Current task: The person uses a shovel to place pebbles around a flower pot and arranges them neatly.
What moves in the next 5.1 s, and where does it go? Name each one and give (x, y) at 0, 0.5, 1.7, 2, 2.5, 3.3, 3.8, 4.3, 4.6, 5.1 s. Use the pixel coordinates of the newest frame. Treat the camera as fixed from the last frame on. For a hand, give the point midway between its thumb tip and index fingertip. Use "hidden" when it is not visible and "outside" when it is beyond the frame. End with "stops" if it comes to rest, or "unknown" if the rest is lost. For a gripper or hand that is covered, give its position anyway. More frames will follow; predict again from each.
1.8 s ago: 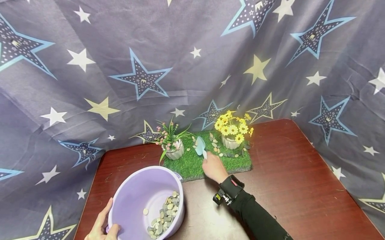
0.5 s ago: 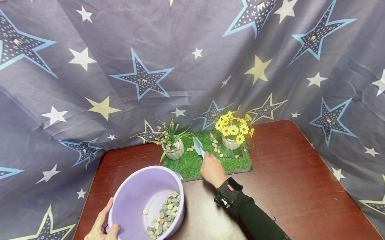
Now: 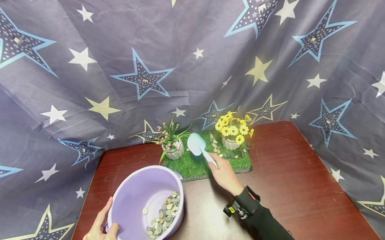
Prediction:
purple plastic bucket: (146, 204) (172, 203) (186, 206) (186, 206) (184, 206) (152, 205) (146, 207) stops
small light blue shovel: (199, 147) (183, 184) (195, 198) (191, 215) (187, 209) (207, 167) (203, 159) (198, 158) (198, 158) (199, 161)
pile of small pebbles: (164, 217) (171, 215) (183, 214) (179, 203) (178, 220) (167, 218) stops
left hand: (107, 209) (133, 198) (164, 202) (163, 203) (157, 204) (111, 210) (104, 216) stops
right hand: (201, 156) (192, 184) (201, 203) (199, 214) (199, 209) (217, 174) (205, 167) (197, 164) (197, 167) (198, 169)

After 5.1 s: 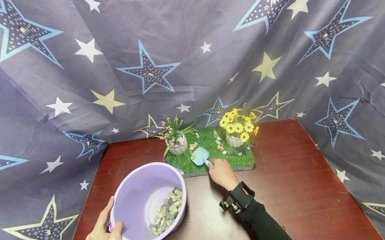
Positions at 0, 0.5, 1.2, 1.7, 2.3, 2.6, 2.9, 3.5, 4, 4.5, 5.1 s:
purple plastic bucket: (149, 201) (149, 201) (148, 202) (128, 194) (127, 191) (126, 190) (126, 190) (127, 190) (162, 189) (165, 193) (165, 193)
small light blue shovel: (202, 157) (200, 159) (200, 160) (200, 162) (196, 161) (194, 163) (195, 162) (189, 152) (175, 177) (176, 181) (181, 195)
pile of small pebbles: (168, 213) (168, 213) (167, 213) (147, 201) (146, 197) (146, 197) (146, 198) (146, 198) (158, 195) (163, 196) (161, 197)
left hand: (109, 208) (109, 208) (107, 208) (88, 203) (86, 199) (87, 200) (87, 200) (88, 197) (132, 186) (144, 190) (140, 190)
right hand: (201, 165) (200, 167) (200, 162) (200, 167) (195, 166) (194, 166) (194, 165) (192, 160) (180, 177) (182, 184) (184, 194)

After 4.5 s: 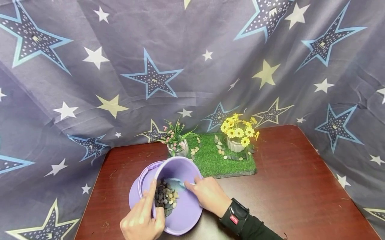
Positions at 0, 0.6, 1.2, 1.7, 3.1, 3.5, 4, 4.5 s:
purple plastic bucket: (167, 195) (168, 196) (166, 194) (165, 195) (126, 196) stops
small light blue shovel: (178, 184) (182, 198) (183, 189) (182, 190) (194, 177) (189, 172) (190, 170) (191, 169)
pile of small pebbles: (165, 198) (163, 199) (160, 199) (159, 199) (146, 202) stops
left hand: (147, 192) (143, 192) (135, 194) (134, 194) (85, 208) stops
right hand: (184, 187) (186, 198) (188, 188) (188, 190) (195, 181) (190, 177) stops

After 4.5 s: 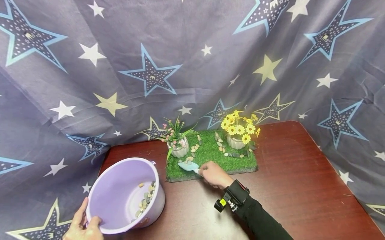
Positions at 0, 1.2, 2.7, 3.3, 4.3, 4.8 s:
small light blue shovel: (191, 167) (191, 169) (180, 168) (181, 165) (178, 169) (181, 168)
right hand: (191, 172) (192, 174) (179, 172) (182, 172) (178, 175) (182, 175)

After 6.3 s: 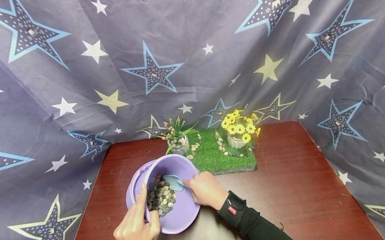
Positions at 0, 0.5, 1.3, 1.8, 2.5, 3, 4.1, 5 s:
purple plastic bucket: (165, 194) (167, 196) (142, 196) (125, 196) (124, 195) (125, 195) (124, 195) (137, 188)
small light blue shovel: (176, 183) (175, 184) (191, 169) (192, 172) (173, 171) (175, 166) (179, 164) (160, 173)
pile of small pebbles: (161, 196) (164, 201) (151, 202) (145, 199) (146, 199) (145, 199) (146, 199) (155, 196)
left hand: (139, 197) (144, 197) (101, 204) (84, 211) (84, 212) (84, 212) (84, 211) (99, 199)
right hand: (180, 186) (178, 185) (196, 174) (194, 178) (176, 175) (175, 170) (179, 169) (168, 176)

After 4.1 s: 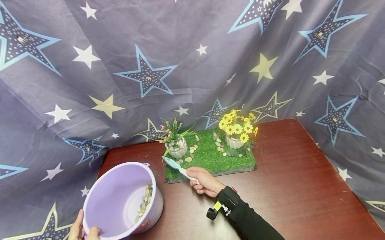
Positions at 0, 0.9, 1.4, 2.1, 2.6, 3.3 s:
purple plastic bucket: (123, 201) (135, 193) (133, 190) (127, 179) (125, 171) (124, 162)
small light blue shovel: (177, 167) (157, 177) (186, 150) (278, 116) (278, 127) (272, 140)
pile of small pebbles: (144, 203) (154, 200) (153, 194) (147, 180) (145, 169) hidden
left hand: (81, 219) (96, 205) (93, 202) (89, 189) (86, 180) (86, 170)
right hand: (178, 172) (166, 179) (194, 160) (276, 133) (273, 137) (266, 146)

